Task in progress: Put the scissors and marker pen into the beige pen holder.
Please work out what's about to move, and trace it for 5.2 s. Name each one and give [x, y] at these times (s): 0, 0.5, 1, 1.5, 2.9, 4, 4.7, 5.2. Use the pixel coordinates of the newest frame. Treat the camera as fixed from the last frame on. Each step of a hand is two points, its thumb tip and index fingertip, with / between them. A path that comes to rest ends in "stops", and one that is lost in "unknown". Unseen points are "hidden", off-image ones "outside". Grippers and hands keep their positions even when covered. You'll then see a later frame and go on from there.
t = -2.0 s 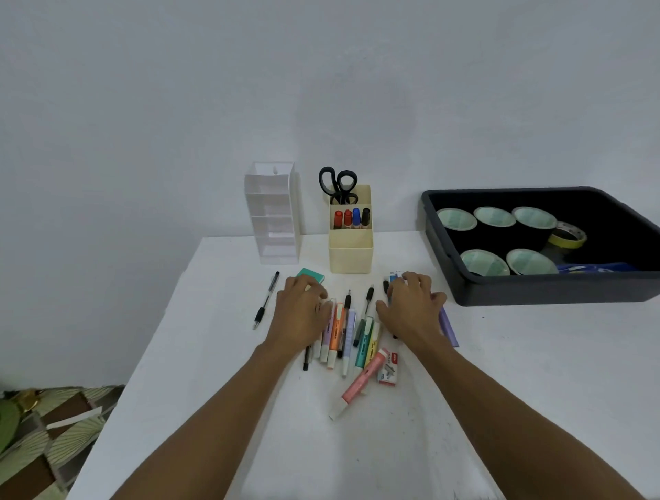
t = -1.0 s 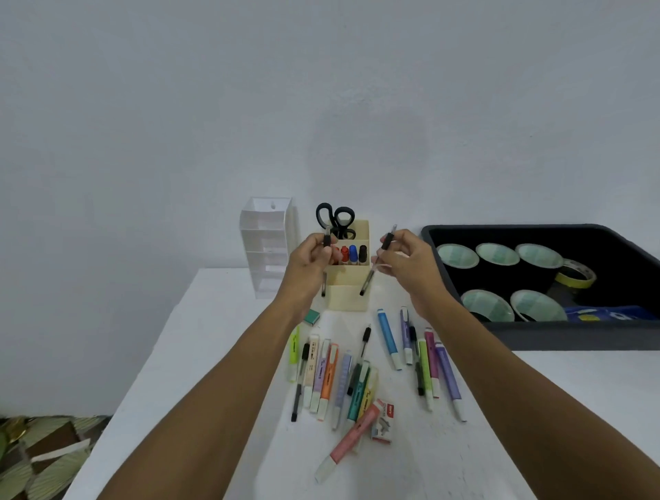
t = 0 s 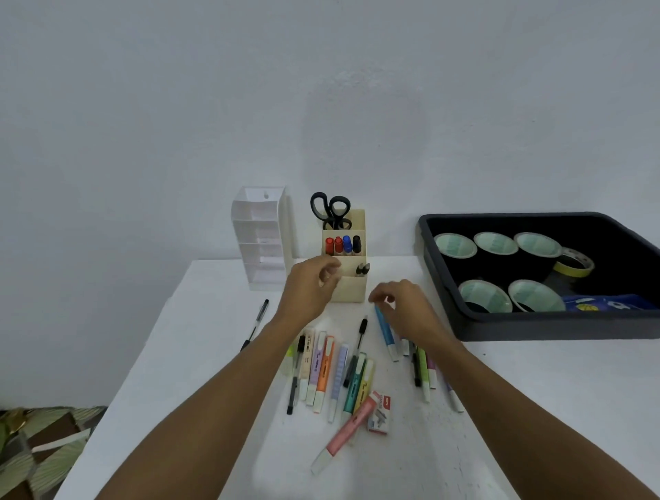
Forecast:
black pen: [356, 352] [362, 337] [355, 286] [350, 249] [349, 269] stops
black pen: [296, 374] [296, 374] [277, 370] [285, 273] [342, 269] stops
black pen: [255, 327] [255, 327] [255, 327] hidden hidden [289, 278] [304, 245] [329, 270]
black pen: [416, 365] [416, 365] [416, 365] [416, 365] [415, 362] [345, 245] [341, 259] [335, 269]
left hand: [338, 273]/[340, 263] [308, 333]/[301, 328] [305, 318]/[306, 330] [294, 240]/[307, 231] [275, 291]/[278, 289] [292, 286]/[292, 277] [305, 242]/[294, 233] [333, 278]/[332, 260]
right hand: [379, 298]/[369, 296] [377, 319]/[371, 314] [364, 265]/[365, 262] [361, 236]/[363, 227] [412, 316]/[411, 315] [370, 218]/[363, 211] [338, 246]/[338, 242] [361, 279]/[365, 258]

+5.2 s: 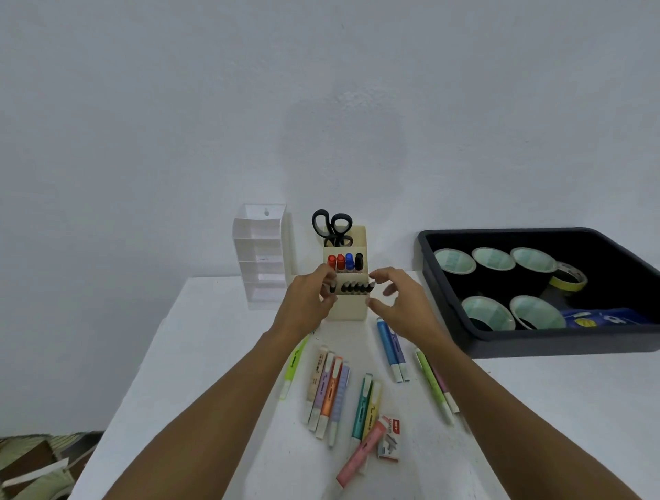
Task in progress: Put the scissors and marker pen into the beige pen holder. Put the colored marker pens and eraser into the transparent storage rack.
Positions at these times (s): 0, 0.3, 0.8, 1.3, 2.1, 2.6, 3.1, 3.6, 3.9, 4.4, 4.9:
pastel green highlighter: [432, 385] [432, 385] [432, 385] [404, 381] [372, 377] [403, 357] [403, 341] [280, 240] [258, 224] [271, 235] [270, 237]
pastel yellow highlighter: [372, 409] [372, 409] [372, 409] [372, 409] [372, 409] [354, 408] [346, 360] [241, 256] [227, 215] [263, 235] [260, 237]
magenta highlighter: [442, 386] [424, 378] [398, 366] [376, 357] [387, 366] stops
purple highlighter: hidden hidden hidden hidden [400, 378] [414, 387] stops
neon yellow highlighter: [293, 367] [293, 367] [304, 343] hidden hidden [293, 364] stops
left hand: [336, 296]/[335, 278] [333, 294]/[338, 281] [328, 338]/[319, 317] [319, 371]/[309, 342] [343, 397]/[337, 357] [367, 390]/[359, 366] [358, 342]/[349, 348] [244, 259]/[242, 246] [231, 221]/[228, 210] [256, 242]/[263, 233] [243, 252]/[259, 234]
right hand: [366, 298]/[369, 276] [365, 292]/[361, 281] [400, 355]/[401, 328] [364, 377]/[361, 346] [377, 381]/[385, 364] [394, 339]/[392, 337] [397, 325]/[403, 291] [294, 234]/[297, 213] [269, 222]/[267, 212] [299, 244]/[279, 221] [284, 261]/[274, 233]

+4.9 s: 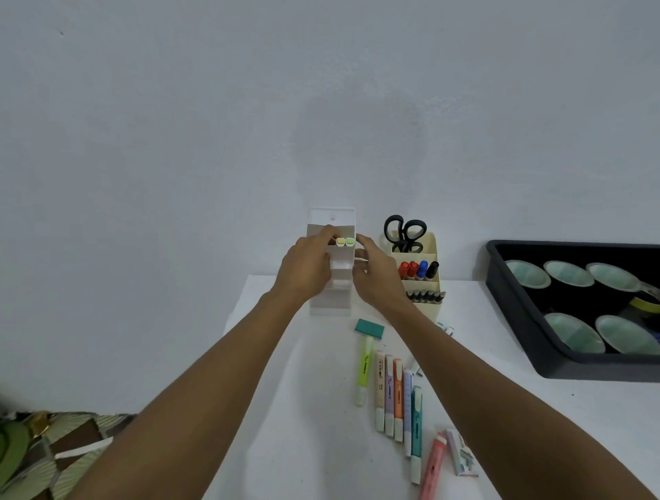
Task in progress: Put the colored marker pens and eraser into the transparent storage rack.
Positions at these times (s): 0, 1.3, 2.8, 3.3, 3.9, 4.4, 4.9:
pastel blue highlighter: [407, 410] [404, 407] [327, 238] [331, 240] stops
pastel lilac highlighter: [390, 395] [381, 382] [291, 231] [316, 240] [320, 241] stops
left hand: [321, 255]/[337, 237] [388, 370]/[375, 341] [288, 233]/[287, 224] [314, 242]/[316, 239] [328, 234]/[320, 240] [341, 296]/[336, 273] [375, 355]/[372, 318]
right hand: [361, 266]/[350, 236] [393, 395]/[402, 352] [326, 239]/[329, 233] [348, 244]/[337, 235] [365, 250]/[356, 222] [394, 348]/[382, 340] [383, 371]/[383, 346]

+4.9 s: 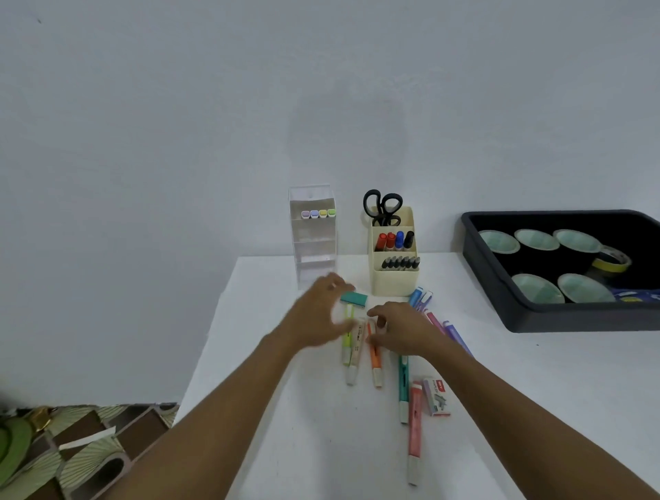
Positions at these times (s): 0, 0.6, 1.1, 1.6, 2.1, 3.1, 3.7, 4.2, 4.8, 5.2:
pastel peach highlighter: [356, 352] [335, 315] [274, 178] [293, 200] [291, 216] stops
coral pink highlighter: [415, 431] [415, 431] [415, 431] [415, 431] [415, 431] [415, 431] [403, 381] [393, 337] [300, 295] [287, 225]
magenta highlighter: [434, 323] [434, 323] [434, 323] [434, 323] [434, 323] [434, 323] [440, 335] [436, 306] [362, 257] [329, 217]
left hand: [356, 317]/[353, 285] [339, 295]/[349, 281] [274, 179]/[280, 165] [289, 204]/[296, 195] [281, 224]/[293, 214] [424, 413]/[414, 348] [411, 364]/[399, 323] [387, 319]/[396, 301] [300, 274]/[308, 264] [286, 223]/[290, 212]
right hand: [365, 332]/[365, 312] [377, 269]/[363, 269] [335, 192]/[326, 186] [340, 199]/[327, 195] [336, 204]/[322, 197] [442, 360]/[453, 326] [463, 345]/[461, 344] [449, 321]/[440, 314] [365, 263]/[356, 272] [326, 218]/[328, 211]

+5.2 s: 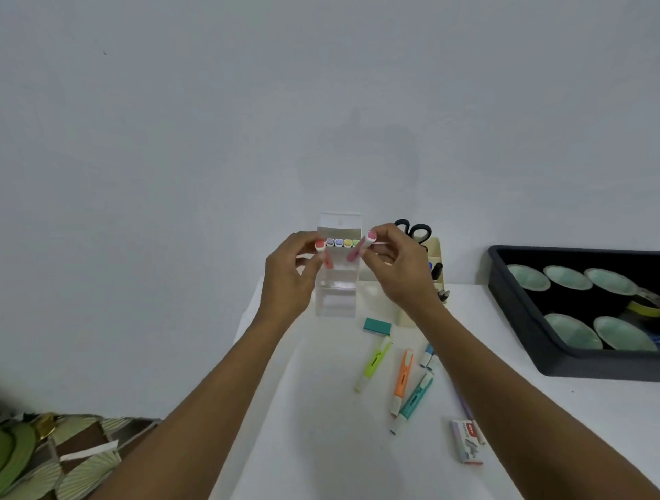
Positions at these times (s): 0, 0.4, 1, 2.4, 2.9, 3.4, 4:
coral pink highlighter: [324, 254] [338, 258] [343, 266] stops
magenta highlighter: [362, 245] [353, 265] stops
purple highlighter: [466, 408] hidden hidden [472, 374] [538, 382] [456, 373] [345, 249]
purple highlighter: [451, 346] [451, 346] [451, 346] [456, 341] [474, 347] [394, 317] [310, 268]
left hand: [321, 251]/[326, 240] [333, 261]/[338, 248] [337, 268]/[345, 258] [454, 341]/[450, 335] [468, 346]/[466, 336] [396, 314]/[403, 314] [307, 265]/[311, 254]
right hand: [361, 248]/[364, 241] [355, 268]/[355, 257] [359, 269]/[353, 260] [460, 371]/[464, 363] [518, 355]/[505, 344] [445, 337]/[431, 334] [351, 249]/[347, 242]

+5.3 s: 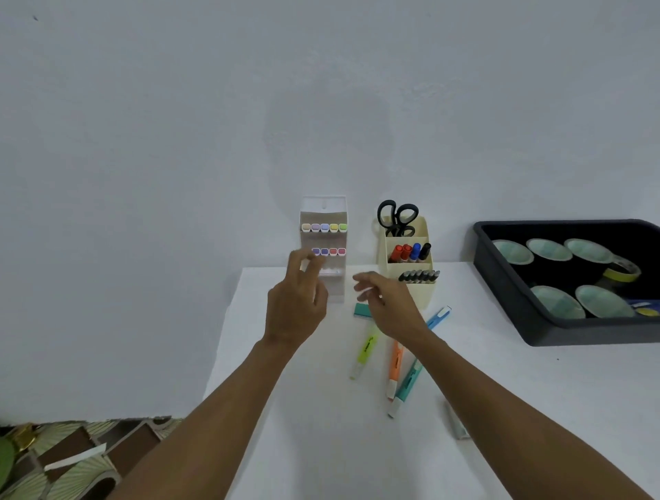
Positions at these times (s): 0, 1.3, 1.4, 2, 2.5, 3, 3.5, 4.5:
blue highlighter: [434, 322] [450, 348] [450, 352] [427, 345] [465, 350] [408, 337] [367, 332] [305, 272]
teal highlighter: [406, 386] [468, 396] [459, 409] [459, 409] [459, 409] [459, 409] [452, 361] [340, 278]
orange highlighter: [395, 368] [419, 351] [410, 354] [389, 366] stops
left hand: [318, 282]/[322, 261] [434, 372]/[416, 362] [429, 362]/[416, 352] [421, 334]/[422, 328] [434, 371]/[428, 350] [407, 334]/[407, 329] [362, 325]/[370, 317] [301, 278]/[304, 264]
right hand: [374, 290]/[355, 278] [477, 351]/[467, 332] [476, 350]/[465, 340] [438, 322]/[438, 312] [472, 321]/[471, 320] [442, 353]/[431, 339] [440, 330]/[433, 329] [341, 276]/[338, 267]

